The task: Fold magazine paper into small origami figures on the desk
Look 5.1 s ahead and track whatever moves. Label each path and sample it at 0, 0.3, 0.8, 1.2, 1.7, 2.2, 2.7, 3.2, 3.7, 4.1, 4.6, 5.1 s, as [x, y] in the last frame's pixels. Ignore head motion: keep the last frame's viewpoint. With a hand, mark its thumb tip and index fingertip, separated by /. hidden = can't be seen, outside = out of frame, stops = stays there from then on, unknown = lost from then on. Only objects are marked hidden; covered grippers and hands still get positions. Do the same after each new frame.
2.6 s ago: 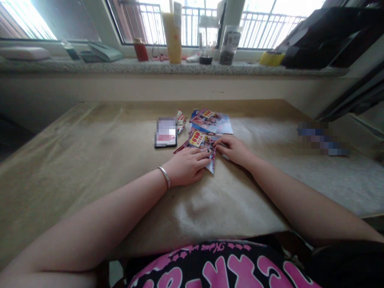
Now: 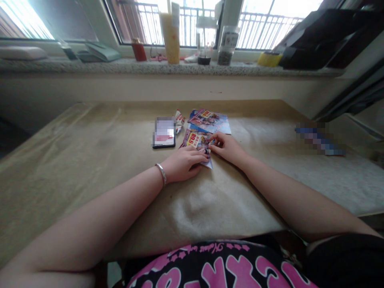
folded colorful magazine paper: [199, 146] [199, 146] [199, 148] [200, 147] [201, 146] [201, 147] [200, 151] [197, 149] [195, 145] [197, 145] [200, 140] [201, 139]
left hand: [201, 167]/[210, 163] [201, 167]/[210, 164] [201, 167]/[210, 163] [203, 169]/[209, 163] [201, 166]/[205, 161] [201, 166]/[204, 145] [201, 164]/[201, 134] [199, 156]/[200, 131] [198, 148]/[196, 145] [199, 150]/[200, 145] [200, 150]/[200, 143] [200, 148]/[198, 149]
right hand: [209, 147]/[209, 142] [210, 147]/[211, 140] [211, 147]/[207, 146] [209, 149]/[208, 145] [210, 147]/[210, 144] [208, 151]/[208, 146] [208, 153]/[207, 151] [210, 148]/[206, 146] [208, 151]/[205, 145] [206, 152]/[205, 148] stops

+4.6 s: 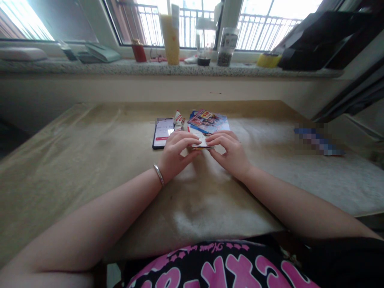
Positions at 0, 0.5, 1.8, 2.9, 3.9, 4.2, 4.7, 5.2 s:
left hand: [200, 150]/[200, 144] [200, 149]/[198, 149] [204, 156]/[200, 155] [199, 154]/[195, 158] stops
right hand: [210, 148]/[209, 148] [209, 148]/[208, 149] [207, 152]/[204, 155] [207, 154]/[205, 155] [208, 152]/[205, 154] [209, 151]/[207, 152] [208, 151]/[206, 153] [210, 149]/[209, 151]

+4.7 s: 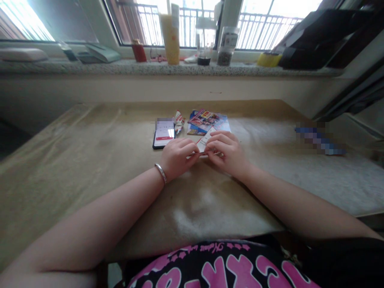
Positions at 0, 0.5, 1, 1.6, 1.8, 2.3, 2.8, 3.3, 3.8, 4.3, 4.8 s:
left hand: [200, 153]/[195, 155] [200, 151]/[195, 156] [189, 146]/[193, 145] [193, 149]/[195, 150] [197, 153]/[203, 151] [195, 156]/[209, 150] [191, 148]/[196, 142] [186, 144]/[185, 140] [198, 155]/[194, 156] [200, 163]/[205, 159] [202, 165]/[206, 160]
right hand: [208, 151]/[206, 153] [211, 149]/[209, 151] [210, 149]/[209, 150] [208, 153]/[206, 148] [210, 150]/[208, 139] [214, 146]/[213, 145] [212, 154]/[212, 154] [211, 158]/[210, 160] [212, 157]/[211, 157] stops

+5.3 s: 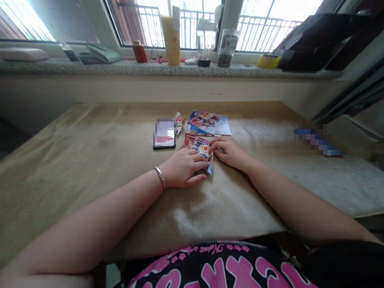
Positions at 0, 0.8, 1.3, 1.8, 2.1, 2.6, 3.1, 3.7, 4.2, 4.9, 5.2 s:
left hand: [207, 178]/[210, 166] [206, 172]/[208, 165] [205, 171]/[208, 165] [204, 171]/[209, 165] [205, 171]/[209, 165] [202, 170]/[208, 164] [202, 170]/[208, 164] [200, 168]/[205, 159] [199, 163]/[203, 136] [202, 165]/[204, 133] [202, 164]/[208, 139]
right hand: [212, 150]/[208, 153] [209, 153]/[208, 154] [212, 147]/[211, 149] [214, 144]/[212, 146] [216, 143]/[211, 143] [211, 147]/[210, 148] [211, 150]/[211, 143] [210, 151]/[209, 146] [209, 151]/[206, 149] [208, 149]/[209, 151] [210, 150]/[207, 146]

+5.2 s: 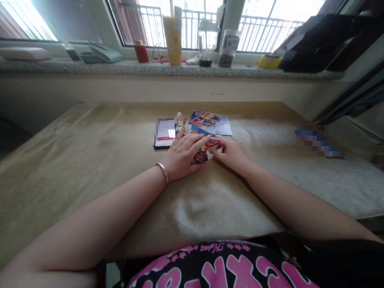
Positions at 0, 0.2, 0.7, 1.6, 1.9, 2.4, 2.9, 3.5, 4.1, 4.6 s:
left hand: [202, 164]/[209, 138] [201, 165]/[207, 150] [201, 168]/[210, 164] [201, 168]/[211, 163] [202, 166]/[210, 162] [201, 165]/[206, 137] [203, 163]/[205, 132] [201, 154]/[201, 135] [202, 156]/[206, 139] [202, 150]/[203, 146]
right hand: [211, 150]/[208, 145] [210, 151]/[207, 145] [211, 152]/[207, 146] [211, 152]/[210, 151] [211, 150]/[211, 152] [211, 150]/[210, 152] [211, 151]/[209, 153] [210, 151]/[207, 151] stops

